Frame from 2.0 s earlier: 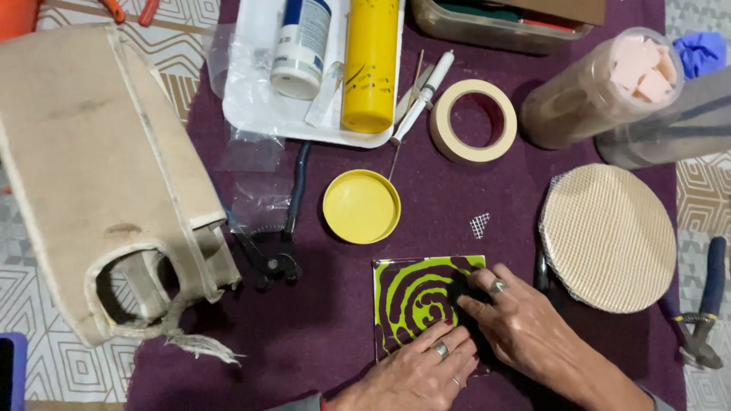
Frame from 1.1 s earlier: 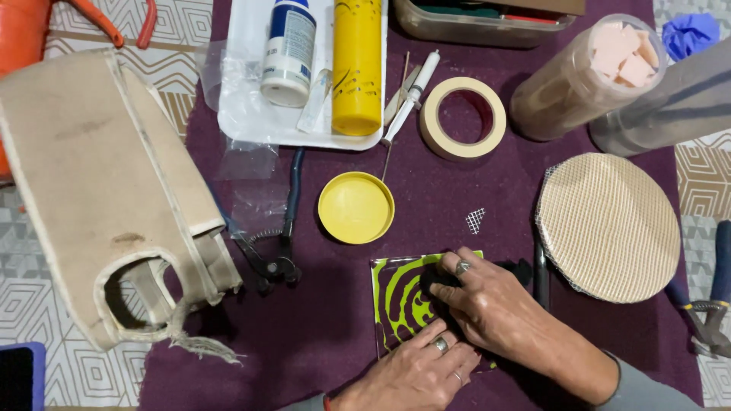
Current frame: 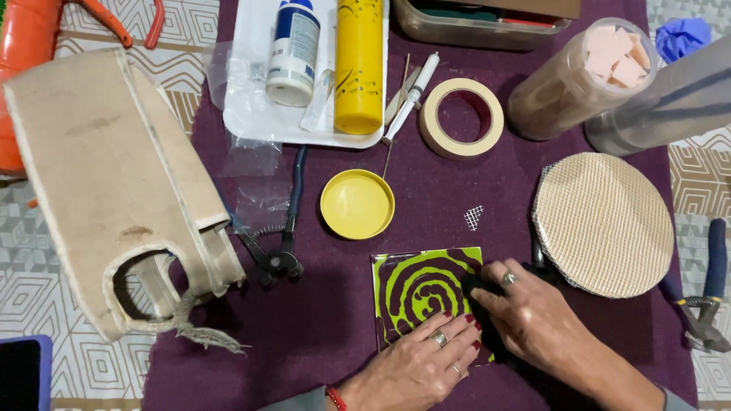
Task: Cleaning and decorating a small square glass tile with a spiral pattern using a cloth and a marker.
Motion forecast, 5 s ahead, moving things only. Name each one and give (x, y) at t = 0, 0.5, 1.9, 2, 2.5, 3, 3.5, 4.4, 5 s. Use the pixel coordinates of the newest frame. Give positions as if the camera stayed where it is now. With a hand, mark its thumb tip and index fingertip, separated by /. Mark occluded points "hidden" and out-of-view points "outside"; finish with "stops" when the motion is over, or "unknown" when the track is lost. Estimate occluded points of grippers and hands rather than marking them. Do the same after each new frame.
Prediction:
square glass tile with green spiral: (432, 307) (432, 306) (430, 308) (432, 308) (430, 306) (435, 313) (435, 315) (434, 323) (427, 320)
black cloth: (485, 301) (479, 299) (472, 302) (479, 279) (473, 304) (490, 301) (518, 349) (524, 380) (532, 363)
left hand: (460, 368)/(472, 345) (462, 370)/(472, 346) (462, 372)/(471, 353) (463, 371)/(470, 350) (462, 373)/(472, 349) (459, 357)/(452, 364) (412, 324)/(429, 275) (415, 324)/(435, 286) (452, 409)/(470, 357)
right hand: (494, 305)/(476, 288) (487, 310)/(467, 292) (470, 307)/(455, 293) (481, 281)/(463, 269) (472, 314)/(455, 294) (485, 305)/(470, 286) (479, 350)/(464, 331) (484, 392)/(475, 369) (509, 352)/(505, 330)

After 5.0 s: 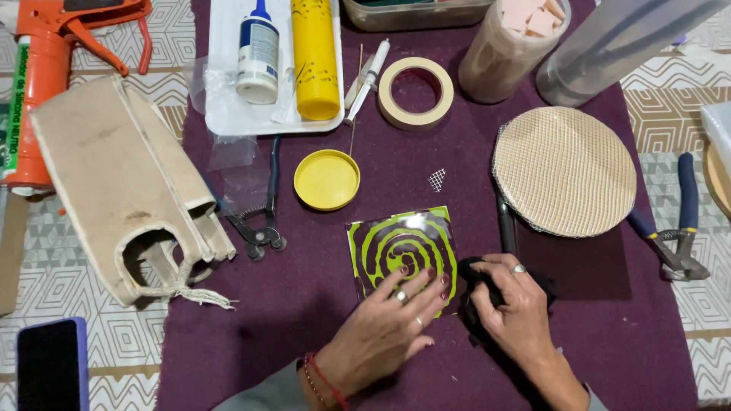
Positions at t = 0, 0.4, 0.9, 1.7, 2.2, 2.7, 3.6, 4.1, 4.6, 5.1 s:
black cloth: (503, 293) (501, 295) (506, 291) (486, 262) (485, 258) (485, 255) (488, 246) (496, 262) (502, 277) (498, 318)
black marker: (506, 226) (506, 226) (506, 226) (506, 226) (506, 226) (506, 226) (506, 226) (493, 214) (485, 217) (483, 211)
left hand: (431, 340)/(442, 292) (400, 302)/(401, 262) (418, 303)/(403, 236) (414, 303)/(402, 240) (415, 301)/(401, 238) (416, 302)/(402, 237) (416, 302)/(403, 238) (415, 301)/(402, 237) (414, 301)/(402, 238) (404, 283)/(398, 236)
right hand: (482, 286)/(475, 267) (471, 291)/(466, 265) (471, 288)/(451, 266) (461, 259)/(441, 244) (454, 265)/(441, 247) (452, 270)/(436, 256) (461, 260)/(436, 251) (469, 283)/(443, 270) (458, 296)/(445, 280) (440, 327)/(434, 298)

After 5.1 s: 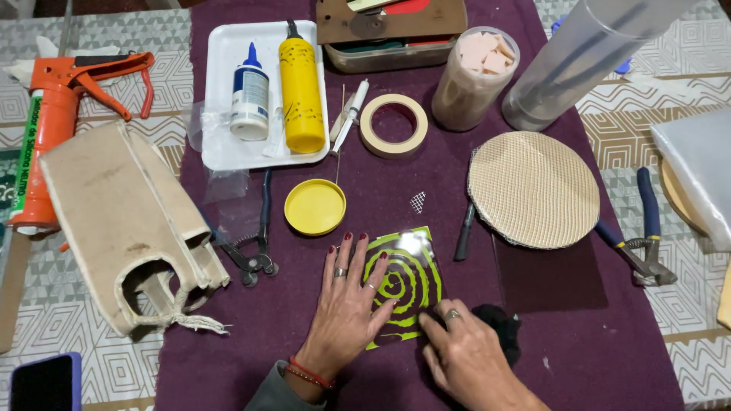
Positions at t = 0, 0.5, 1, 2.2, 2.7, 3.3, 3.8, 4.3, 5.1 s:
square glass tile with green spiral: (393, 285) (391, 280) (391, 280) (391, 280) (391, 280) (391, 280) (388, 271) (388, 271) (389, 278)
black cloth: (485, 331) (435, 329) (425, 319) (446, 324) (448, 342) (449, 343) (441, 344) (441, 337) (429, 344)
left hand: (394, 302)/(385, 257) (418, 313)/(425, 303) (346, 279)/(355, 261) (475, 374)/(480, 364) (406, 301)/(405, 303) (425, 351)/(420, 322) (425, 350)/(412, 313) (426, 352)/(412, 313) (409, 325)/(407, 295)
right hand: (431, 344)/(423, 316) (450, 319)/(447, 279) (476, 307)/(462, 292) (502, 354)/(459, 306) (477, 341)/(500, 342) (461, 311)/(442, 296) (460, 316)/(446, 303) (450, 303)/(440, 291) (431, 304)/(443, 310)

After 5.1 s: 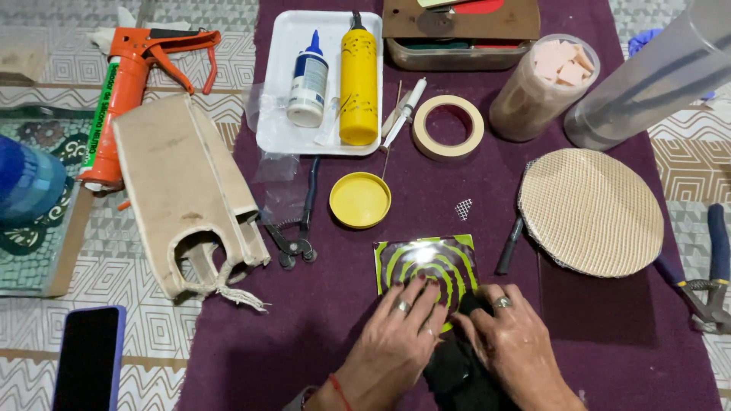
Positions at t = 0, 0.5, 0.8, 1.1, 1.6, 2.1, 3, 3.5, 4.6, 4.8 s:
black cloth: (457, 357) (452, 360) (458, 366) (457, 368) (461, 369) (461, 369) (464, 372) (466, 368) stops
left hand: (440, 335)/(442, 305) (436, 351)/(440, 261) (433, 356)/(429, 256) (436, 357)/(429, 251) (436, 356)/(426, 250) (440, 354)/(426, 249) (444, 349)/(429, 251) (442, 354)/(429, 252) (436, 355)/(426, 252) (435, 355)/(426, 252)
right hand: (464, 317)/(476, 325) (468, 325)/(460, 312) (468, 321)/(469, 311) (472, 321)/(472, 314) (473, 318)/(476, 311) (478, 320)/(480, 316) (477, 325)/(480, 318) (471, 310)/(472, 303) (469, 303)/(473, 300) (484, 319)/(482, 316)

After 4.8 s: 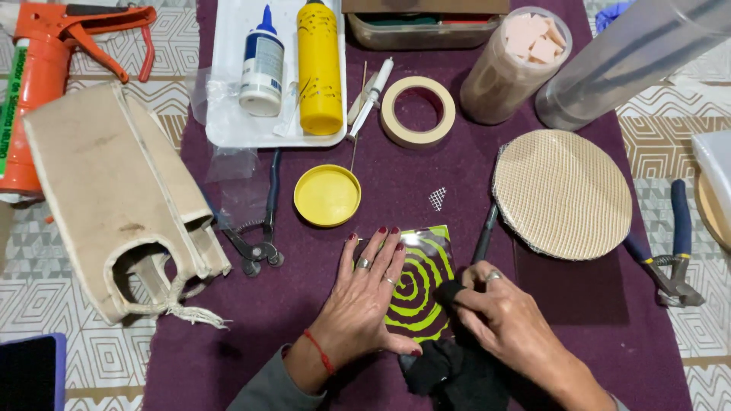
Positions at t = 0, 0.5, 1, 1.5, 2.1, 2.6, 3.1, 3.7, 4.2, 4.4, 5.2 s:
black cloth: (451, 365) (453, 365) (450, 359) (447, 361) (450, 363) (449, 364) (449, 365) (445, 375) stops
right hand: (462, 314)/(460, 310) (439, 274)/(436, 263) (452, 289)/(439, 268) (448, 286)/(438, 271) (435, 262)/(426, 254) (429, 256)/(419, 247) (435, 264)/(426, 251) (447, 323)/(435, 312) (449, 314)/(434, 297) (458, 302)/(443, 286) (451, 305)/(451, 303)

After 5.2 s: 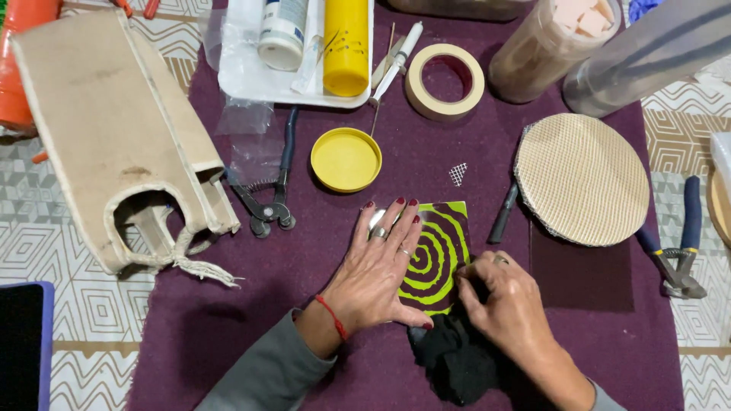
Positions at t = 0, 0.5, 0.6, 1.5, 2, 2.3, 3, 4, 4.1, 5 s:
square glass tile with green spiral: (417, 259) (418, 260) (418, 260) (418, 259) (419, 257) (418, 261) (421, 261) (435, 255) (440, 252) (437, 243)
black cloth: (457, 355) (456, 357) (456, 358) (457, 356) (453, 353) (454, 354) (459, 348) (469, 347) (469, 346) (454, 350)
left hand: (431, 327)/(415, 219) (430, 329)/(417, 221) (431, 329)/(417, 221) (430, 325)/(418, 220) (434, 326)/(421, 220) (433, 326)/(420, 220) (430, 329)/(421, 223) (384, 307)/(419, 201) (377, 303)/(428, 196) (389, 299)/(410, 203)
right hand: (468, 284)/(468, 282) (464, 287)/(460, 292) (468, 283)/(466, 287) (466, 276)/(468, 279) (454, 291)/(453, 289) (475, 281)/(471, 268) (490, 306)/(480, 279) (476, 300)/(476, 281) (474, 300)/(473, 284) (427, 303)/(412, 286)

